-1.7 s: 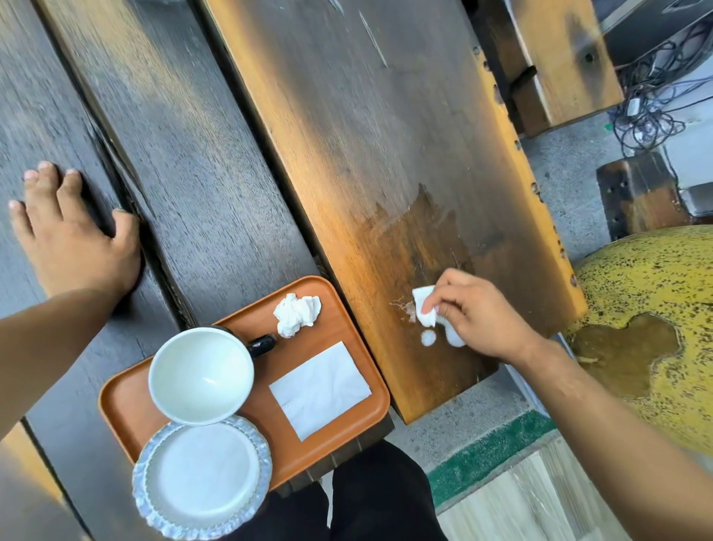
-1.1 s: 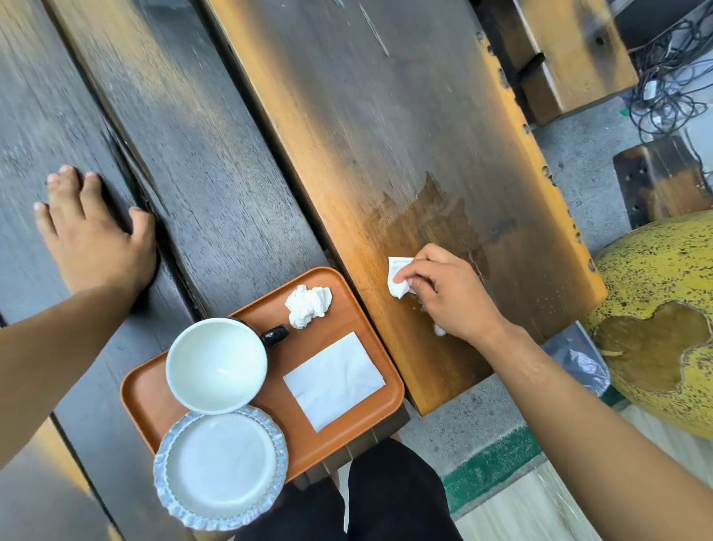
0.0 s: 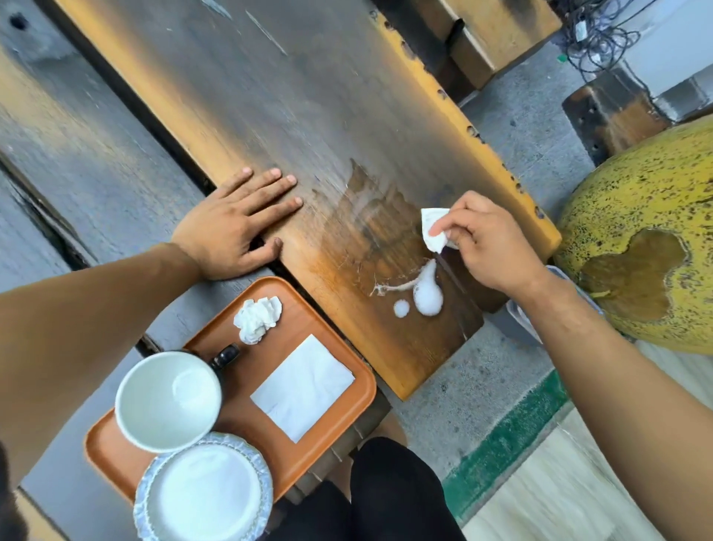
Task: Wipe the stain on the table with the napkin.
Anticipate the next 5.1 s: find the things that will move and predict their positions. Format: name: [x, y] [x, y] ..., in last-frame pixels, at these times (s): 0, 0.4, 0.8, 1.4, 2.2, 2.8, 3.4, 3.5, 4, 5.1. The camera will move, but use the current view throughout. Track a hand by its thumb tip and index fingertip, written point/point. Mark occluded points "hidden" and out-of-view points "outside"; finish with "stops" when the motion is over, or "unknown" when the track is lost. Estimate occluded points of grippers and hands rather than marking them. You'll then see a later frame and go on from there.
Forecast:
white paper napkin: [436, 229] [406, 322] [369, 281] [448, 270] [437, 296] [471, 272] [496, 250] [491, 245] [500, 244] [418, 374]
right hand: [451, 239]/[434, 241] [423, 317]/[407, 318] [383, 285]/[371, 291] [453, 252]/[447, 256] [436, 272]/[430, 282] [481, 261]/[470, 254] [498, 247]/[490, 219] [495, 246]/[483, 225] [496, 246]/[495, 234] [432, 372]/[417, 369]

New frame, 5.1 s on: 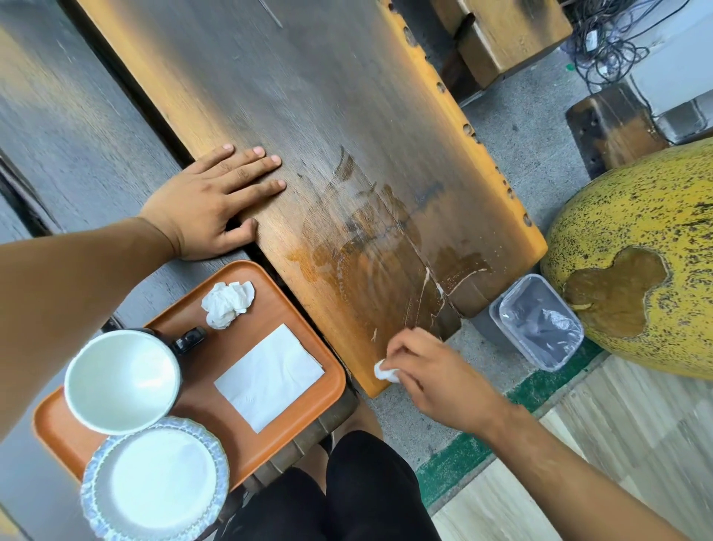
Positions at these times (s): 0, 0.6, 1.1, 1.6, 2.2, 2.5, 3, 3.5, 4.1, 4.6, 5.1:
white paper napkin: [387, 371] [358, 339] [425, 258] [471, 263] [436, 274] [425, 253] [482, 346] [426, 263] [423, 256] [476, 337] [424, 237]
right hand: [401, 371]/[386, 367] [376, 336]/[361, 337] [432, 271]/[420, 264] [477, 268]/[465, 256] [439, 273]/[430, 263] [425, 255]/[418, 249] [476, 339]/[474, 338] [430, 253]/[422, 245] [425, 262]/[422, 251] [475, 335]/[471, 330] [436, 237]/[417, 227]

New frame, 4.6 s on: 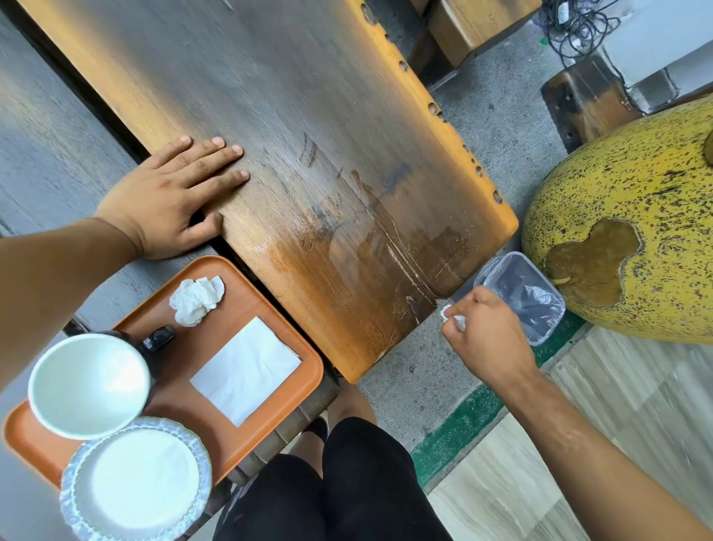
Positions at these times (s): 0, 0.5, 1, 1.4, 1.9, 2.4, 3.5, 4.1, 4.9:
white paper napkin: [453, 318] [394, 221] [426, 325] [438, 261] [399, 299] [396, 338] [380, 250] [384, 324] [477, 247]
right hand: [452, 315]/[449, 311] [406, 220]/[387, 212] [437, 312]/[414, 323] [453, 257]/[432, 254] [408, 305]/[397, 298] [407, 336]/[397, 329] [389, 246]/[379, 241] [400, 309]/[389, 311] [488, 248]/[476, 235]

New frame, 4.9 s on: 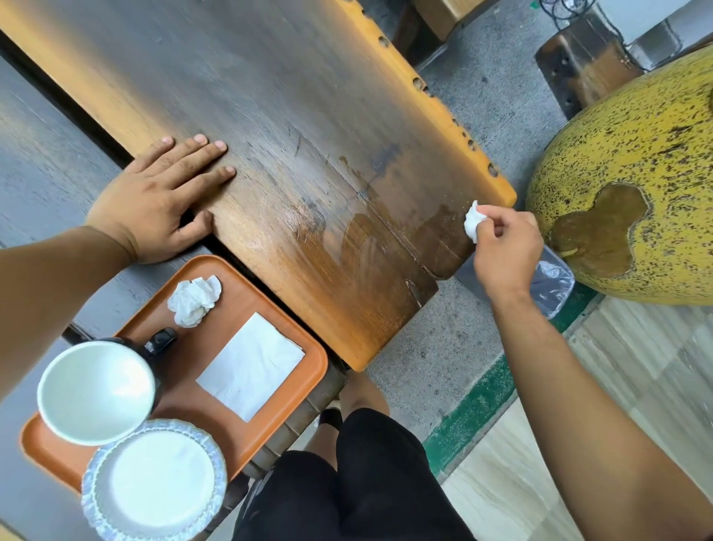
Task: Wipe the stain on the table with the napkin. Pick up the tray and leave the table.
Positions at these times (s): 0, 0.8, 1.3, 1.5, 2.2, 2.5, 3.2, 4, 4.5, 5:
white paper napkin: [475, 222] [407, 253] [418, 262] [386, 314] [288, 273] [239, 290] [218, 311] stops
left hand: [210, 209]/[225, 160] [211, 207]/[226, 158] [213, 208]/[225, 158] [214, 207]/[229, 157] [207, 201]/[199, 144] [128, 218]/[113, 165] [77, 244]/[57, 196] outside outside outside
right hand: [486, 222]/[472, 210] [426, 243]/[410, 235] [433, 258]/[418, 255] [397, 300]/[387, 311] [291, 276]/[269, 265] [244, 278]/[224, 276] [215, 301]/[203, 298] [266, 278]/[254, 266] [347, 360]/[347, 377] [321, 467]/[333, 449]

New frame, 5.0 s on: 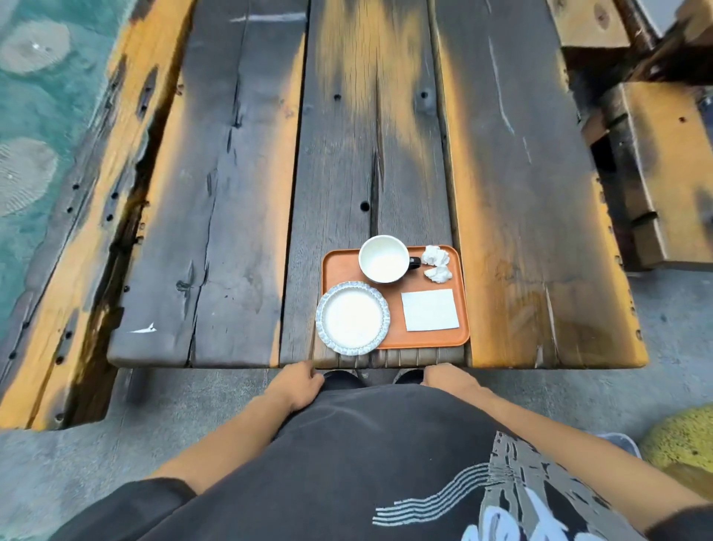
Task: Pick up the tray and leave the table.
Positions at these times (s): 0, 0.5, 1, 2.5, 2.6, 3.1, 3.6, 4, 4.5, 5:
white paper napkin: [438, 274] [438, 274] [438, 274] [436, 265] [435, 263] [420, 268] [391, 284] [370, 300] [309, 339] [200, 428]
orange tray with dishes: [393, 297] [393, 297] [393, 297] [392, 291] [392, 289] [374, 297] [346, 318] [338, 348] [293, 399] [196, 498]
left hand: [320, 374]/[317, 382] [310, 336]/[307, 347] [300, 298]/[305, 304] [317, 291]/[319, 298] [317, 291]/[319, 300] [299, 296]/[300, 305] [271, 329]/[277, 332] [258, 386]/[267, 391] [225, 471]/[232, 479] outside
right hand: [425, 385]/[430, 389] [451, 357]/[452, 375] [476, 298]/[475, 300] [463, 278]/[466, 279] [462, 277]/[464, 278] [447, 280]/[444, 284] [418, 295]/[418, 297] [397, 304]/[398, 306] [339, 332]/[341, 337] [223, 417]/[230, 408]

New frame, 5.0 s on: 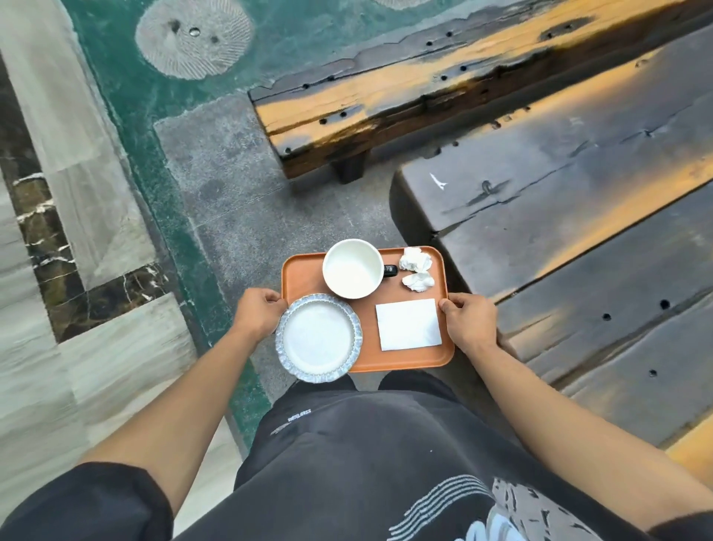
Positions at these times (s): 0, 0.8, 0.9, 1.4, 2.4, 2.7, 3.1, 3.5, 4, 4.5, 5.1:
white paper napkin: [418, 281] [261, 157] [245, 131] [187, 43] outside outside outside outside outside outside outside
orange tray with dishes: [367, 310] [229, 200] [215, 176] [158, 86] outside outside outside outside outside outside outside
left hand: [279, 303]/[280, 313] [144, 227]/[151, 232] [132, 207]/[139, 212] [76, 101]/[78, 103] outside outside outside outside outside outside outside
right hand: [442, 296]/[442, 295] [290, 159]/[294, 163] [276, 135]/[279, 141] [216, 51]/[220, 58] outside outside outside outside outside outside outside

